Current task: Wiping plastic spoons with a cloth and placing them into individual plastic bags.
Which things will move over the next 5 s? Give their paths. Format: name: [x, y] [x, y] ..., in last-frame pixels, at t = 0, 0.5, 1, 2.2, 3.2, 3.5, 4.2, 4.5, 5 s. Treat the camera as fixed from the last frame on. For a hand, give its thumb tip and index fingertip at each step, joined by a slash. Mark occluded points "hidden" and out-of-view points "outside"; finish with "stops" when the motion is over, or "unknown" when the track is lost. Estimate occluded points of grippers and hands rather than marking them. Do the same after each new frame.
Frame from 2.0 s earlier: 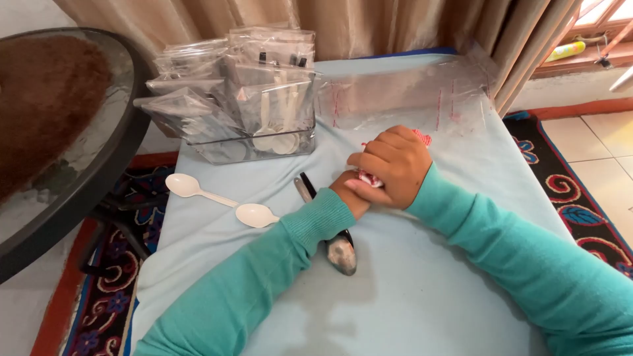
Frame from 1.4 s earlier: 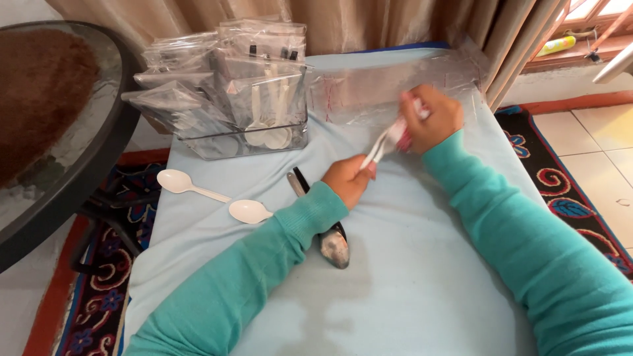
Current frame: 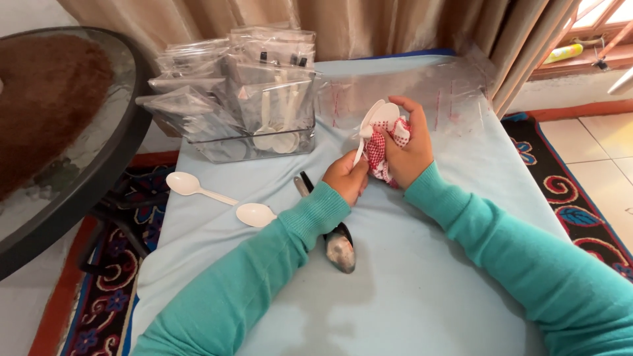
red and white checkered cloth: [383, 150] [395, 138] [404, 135] [395, 141] [387, 148] [377, 156] [391, 144] [408, 133] [402, 137]
pair of white plastic spoons: [369, 131] [370, 135] [381, 134] [375, 131] [377, 125] [375, 119] [378, 131] [386, 135] [366, 141]
left hand: [364, 159]/[373, 172] [367, 157]/[376, 173] [369, 156]/[379, 164] [362, 157]/[375, 166] [363, 153]/[372, 166] [359, 148]/[371, 158] [365, 154]/[371, 170] [377, 164]/[379, 179] [361, 147]/[373, 145]
right hand: [381, 127]/[397, 94] [398, 118]/[412, 95] [408, 111]/[434, 90] [388, 120]/[410, 100] [381, 128]/[402, 107] [364, 142]/[385, 105] [390, 122]/[403, 110] [411, 110]/[422, 99] [408, 119]/[417, 101]

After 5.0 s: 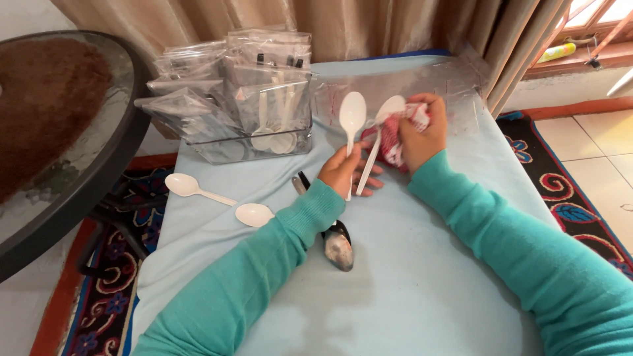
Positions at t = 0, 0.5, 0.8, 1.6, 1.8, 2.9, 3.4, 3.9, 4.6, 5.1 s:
red and white checkered cloth: [398, 136] [402, 130] [384, 139] [415, 104] [372, 146] [380, 149] [386, 142] [379, 157] [400, 130] [407, 122]
pair of white plastic spoons: [362, 141] [371, 137] [365, 132] [380, 149] [389, 162] [388, 153] [388, 153] [388, 153] [390, 160] [392, 164]
left hand: [357, 147]/[370, 145] [365, 161]/[373, 163] [363, 160]/[372, 164] [366, 150]/[383, 176] [372, 159]/[381, 175] [368, 156]/[370, 175] [366, 155]/[371, 176] [367, 160]/[370, 178] [379, 167]/[376, 187] [381, 173]/[377, 191]
right hand: [403, 119]/[412, 101] [406, 114]/[420, 97] [378, 124]/[389, 103] [396, 108]/[391, 97] [366, 143]/[365, 108] [370, 136]/[378, 109] [380, 128]/[392, 105] [367, 150]/[370, 116] [397, 114]/[409, 95] [413, 99]/[425, 83]

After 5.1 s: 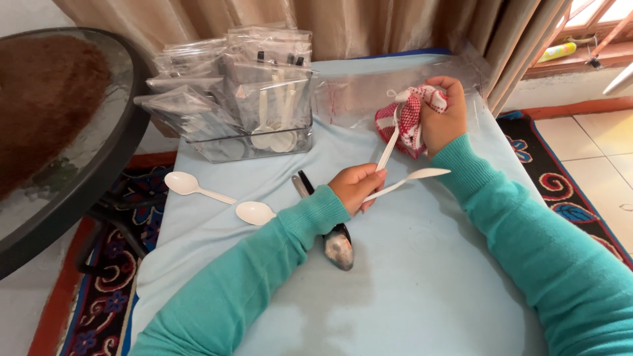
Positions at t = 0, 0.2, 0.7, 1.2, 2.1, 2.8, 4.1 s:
red and white checkered cloth: [408, 121] [393, 135] [378, 155] [398, 134] [389, 139] [381, 155] [404, 126]
pair of white plastic spoons: [394, 163] [390, 160] [382, 154] [391, 169] [384, 156] [386, 154] [392, 168]
left hand: [382, 172]/[379, 191] [381, 169]/[377, 189] [373, 169]/[376, 183] [384, 179]/[378, 197] [378, 167]/[374, 188] [369, 164]/[373, 183] [384, 182]/[377, 197]
right hand: [415, 98]/[427, 82] [393, 110]/[406, 90] [367, 149]/[372, 112] [398, 115]/[409, 93] [385, 120]/[397, 100] [368, 148]/[368, 118] [401, 104]/[419, 82]

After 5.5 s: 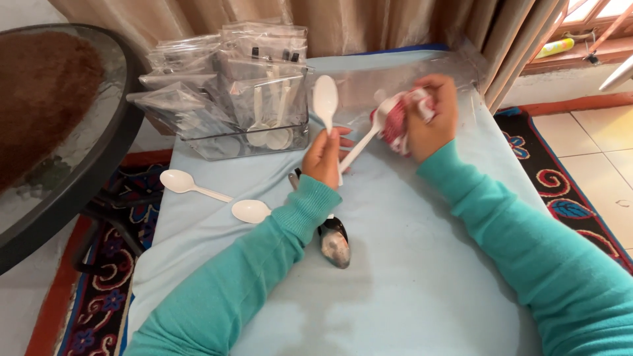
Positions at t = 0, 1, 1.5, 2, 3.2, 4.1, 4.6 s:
red and white checkered cloth: [401, 120] [412, 216] stops
pair of white plastic spoons: [339, 136] [316, 114] [315, 114] [317, 112] [375, 116] [415, 95] [473, 63]
clear plastic bag: hidden [400, 92] [400, 92] [411, 52] [381, 146] [377, 157] [398, 120]
left hand: [334, 132]/[348, 133] [315, 127]/[335, 133] [314, 126]/[333, 133] [330, 129]/[333, 131] [371, 154]/[367, 141] [368, 172]/[354, 192] [364, 166]/[360, 120]
right hand: [413, 95]/[420, 82] [394, 112]/[396, 94] [394, 121]/[389, 107] [424, 76]/[408, 76] [363, 117]/[358, 120] [385, 108]/[401, 120] [426, 81]/[449, 83]

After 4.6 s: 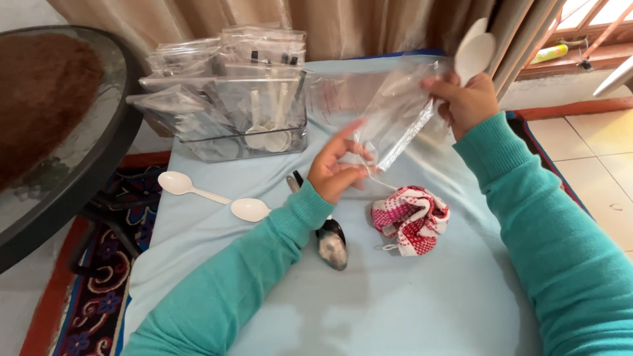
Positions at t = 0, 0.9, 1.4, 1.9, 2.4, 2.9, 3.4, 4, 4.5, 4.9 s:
pair of white plastic spoons: [472, 67] [393, 173] [378, 158] [423, 213] [377, 192] [386, 172] [378, 167] [378, 147] [369, 150] [369, 164]
clear plastic bag: [398, 124] [354, 164] [346, 160] [351, 154] [349, 154] [370, 148] [359, 153] [368, 144] [363, 141] [361, 164]
left hand: [364, 169]/[359, 123] [303, 130]/[372, 153] [348, 136]/[356, 132] [343, 135]/[358, 127] [344, 134]/[356, 127] [368, 147]/[372, 131] [371, 155]/[373, 145] [381, 168]/[387, 152] [391, 171]/[395, 156] [409, 199]/[408, 157]
right hand: [425, 85]/[448, 87] [380, 169]/[383, 155] [367, 170]/[374, 156] [414, 224]/[413, 231] [385, 208]/[377, 209] [393, 181]/[391, 199] [396, 183]/[387, 180] [412, 173]/[414, 165] [407, 174]/[414, 165] [415, 165]/[421, 153]

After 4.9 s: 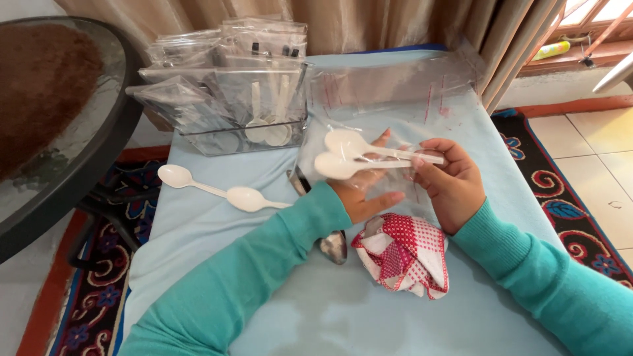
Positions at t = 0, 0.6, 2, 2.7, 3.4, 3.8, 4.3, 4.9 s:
pair of white plastic spoons: [369, 158] [360, 167] [385, 141] [384, 136] [367, 120] [371, 113] [372, 116] [399, 115]
clear plastic bag: [361, 158] [349, 170] [390, 143] [389, 107] [381, 95] [385, 87] [383, 88] [405, 87]
left hand: [409, 193]/[408, 151] [398, 196]/[398, 147] [392, 200]/[399, 163] [379, 161]/[343, 126] [361, 151]/[359, 135] [354, 144]/[352, 124] [358, 145]/[350, 136] [388, 175]/[373, 137]
right hand: [415, 159]/[421, 147] [431, 148]/[427, 137] [439, 134]/[446, 121] [432, 96]/[429, 91] [424, 46]/outside [387, 79]/[382, 82] [382, 88]/[390, 77] [428, 41]/[434, 13]

